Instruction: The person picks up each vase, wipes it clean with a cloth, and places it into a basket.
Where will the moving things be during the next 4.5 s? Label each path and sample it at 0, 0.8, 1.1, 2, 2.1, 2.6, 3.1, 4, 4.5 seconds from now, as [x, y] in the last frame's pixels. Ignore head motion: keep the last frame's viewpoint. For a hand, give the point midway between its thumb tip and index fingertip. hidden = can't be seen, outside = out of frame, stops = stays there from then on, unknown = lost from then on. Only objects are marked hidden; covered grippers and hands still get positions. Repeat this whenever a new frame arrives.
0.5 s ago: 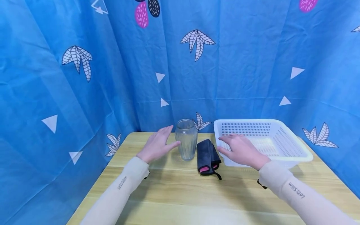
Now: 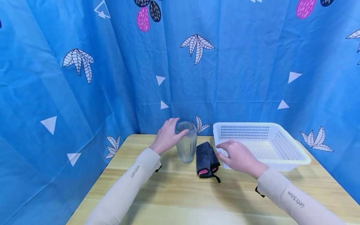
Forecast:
dark gray and pink cloth: [207, 159] [207, 159] [207, 159] [205, 162] [205, 161] [203, 162] [200, 163] [201, 157] [205, 148]
left hand: [181, 124] [187, 126] [187, 126] [187, 127] [187, 127] [187, 127] [187, 126] [187, 127] [191, 129]
right hand: [215, 151] [204, 157] [199, 157] [199, 148] [199, 147] [200, 148] [199, 149] [201, 140] [202, 130]

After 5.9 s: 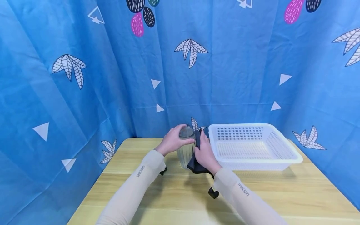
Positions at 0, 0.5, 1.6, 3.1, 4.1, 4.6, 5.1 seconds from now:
dark gray and pink cloth: [199, 153] [199, 164] [199, 154] [201, 157] [200, 173] [202, 161] [200, 156]
right hand: [197, 138] [197, 147] [196, 138] [198, 139] [197, 156] [198, 143] [197, 139]

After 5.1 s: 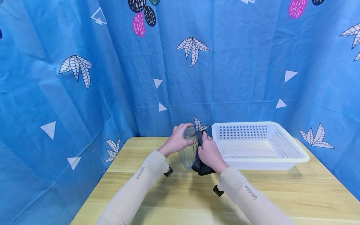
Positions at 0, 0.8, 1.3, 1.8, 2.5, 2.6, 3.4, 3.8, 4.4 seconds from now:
dark gray and pink cloth: [202, 155] [202, 170] [204, 157] [203, 160] [204, 173] [204, 174] [202, 159] [203, 175] [204, 163]
right hand: [200, 138] [200, 153] [202, 138] [202, 143] [200, 156] [201, 155] [200, 143] [198, 159] [201, 143]

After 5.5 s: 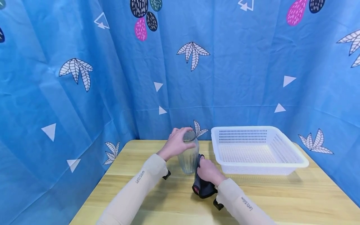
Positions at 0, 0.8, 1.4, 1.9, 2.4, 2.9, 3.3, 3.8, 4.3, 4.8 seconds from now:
dark gray and pink cloth: [203, 179] [203, 159] [202, 180] [201, 175] [202, 158] [201, 170] [202, 179] [204, 165] [202, 164] [202, 181]
right hand: [198, 162] [200, 141] [199, 161] [199, 155] [197, 139] [199, 153] [198, 163] [200, 145] [199, 145] [198, 163]

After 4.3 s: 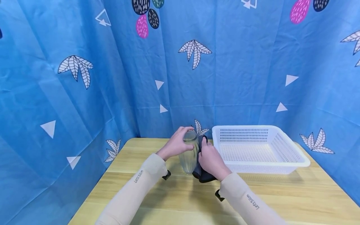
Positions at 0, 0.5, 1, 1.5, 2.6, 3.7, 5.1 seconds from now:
dark gray and pink cloth: [203, 162] [203, 179] [204, 169] [205, 156] [205, 175] [206, 180] [205, 166]
right hand: [200, 144] [199, 162] [201, 150] [199, 137] [200, 156] [200, 161] [201, 149]

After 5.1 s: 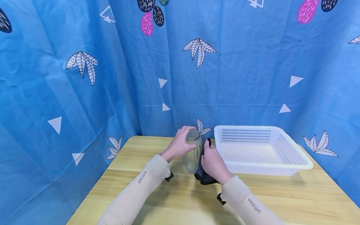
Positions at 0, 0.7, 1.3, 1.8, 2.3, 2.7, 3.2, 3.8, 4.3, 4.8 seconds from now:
dark gray and pink cloth: [206, 164] [208, 176] [208, 159] [207, 180] [209, 170] [210, 156] [208, 166] [209, 179] [211, 162] [208, 162]
right hand: [203, 148] [202, 157] [202, 142] [201, 162] [203, 151] [203, 138] [203, 148] [202, 161] [204, 143] [203, 145]

